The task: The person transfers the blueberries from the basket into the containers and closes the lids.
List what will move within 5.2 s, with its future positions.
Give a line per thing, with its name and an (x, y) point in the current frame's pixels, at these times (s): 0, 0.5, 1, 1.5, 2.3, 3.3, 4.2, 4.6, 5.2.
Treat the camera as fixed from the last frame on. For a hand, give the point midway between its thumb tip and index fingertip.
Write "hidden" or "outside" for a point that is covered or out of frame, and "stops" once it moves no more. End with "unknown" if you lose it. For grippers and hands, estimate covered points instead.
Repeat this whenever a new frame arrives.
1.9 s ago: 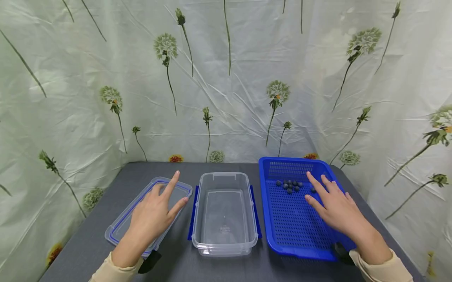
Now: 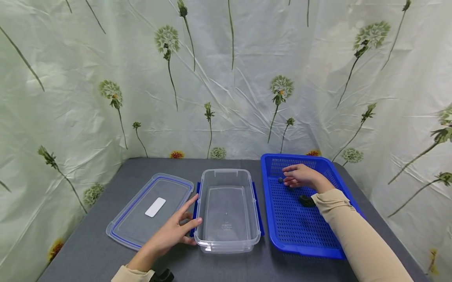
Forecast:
blueberry: (280, 180) (280, 180) (280, 180) (281, 180) hidden (280, 178) (266, 162) (245, 163) (221, 178)
right hand: (284, 173) (282, 177) (281, 178) (278, 181) (276, 180) (278, 177) (265, 163) (244, 163) (220, 178)

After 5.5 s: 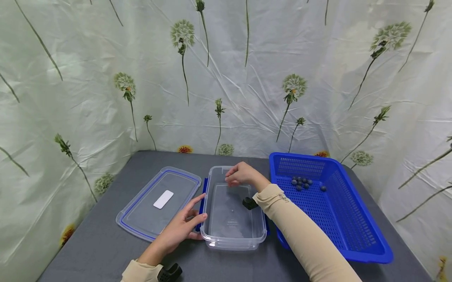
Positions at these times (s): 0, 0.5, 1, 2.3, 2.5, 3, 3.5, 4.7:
right hand: (224, 180) (219, 188) (217, 185) (252, 167) (257, 165) (274, 161) (294, 163) (320, 184)

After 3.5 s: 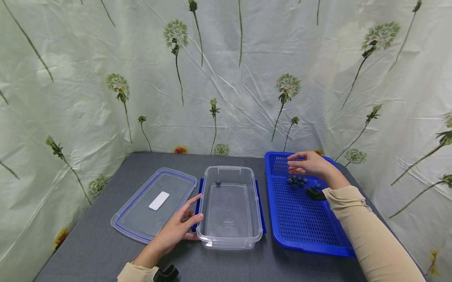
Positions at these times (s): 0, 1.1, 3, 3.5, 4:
blueberry: hidden (317, 186) (315, 179) (300, 168) (281, 165)
right hand: (289, 162) (315, 182) (314, 179) (300, 170) (280, 166)

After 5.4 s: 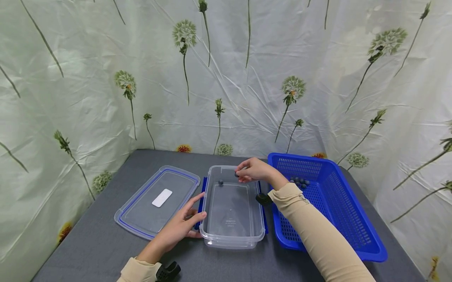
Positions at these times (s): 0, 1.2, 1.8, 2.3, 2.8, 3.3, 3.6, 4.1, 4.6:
blueberry: (237, 174) (224, 183) stops
right hand: (234, 174) (220, 184) (223, 180) (233, 172) (246, 168) (262, 165) (275, 166) (293, 175) (295, 185)

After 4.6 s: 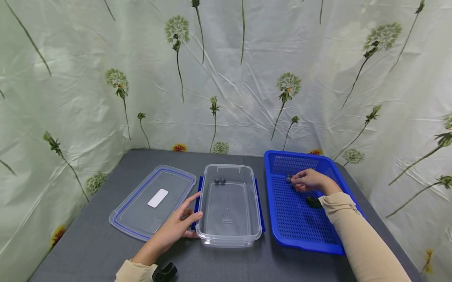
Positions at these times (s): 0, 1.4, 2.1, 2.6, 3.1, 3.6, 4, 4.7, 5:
blueberry: (292, 186) (292, 185) (286, 178) (276, 172) (271, 168) (262, 166) (247, 168) (221, 181) (216, 185)
right hand: (292, 183) (291, 185) (286, 179) (275, 174) (270, 170) (262, 167) (246, 168) (219, 183) (214, 185)

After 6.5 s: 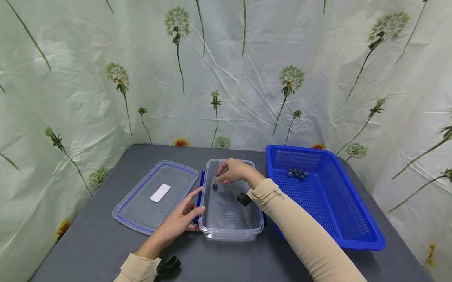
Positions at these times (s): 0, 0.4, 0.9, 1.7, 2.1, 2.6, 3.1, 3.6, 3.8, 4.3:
right hand: (215, 178) (221, 175) (240, 166) (273, 157) (288, 159) (302, 166) (301, 175) stops

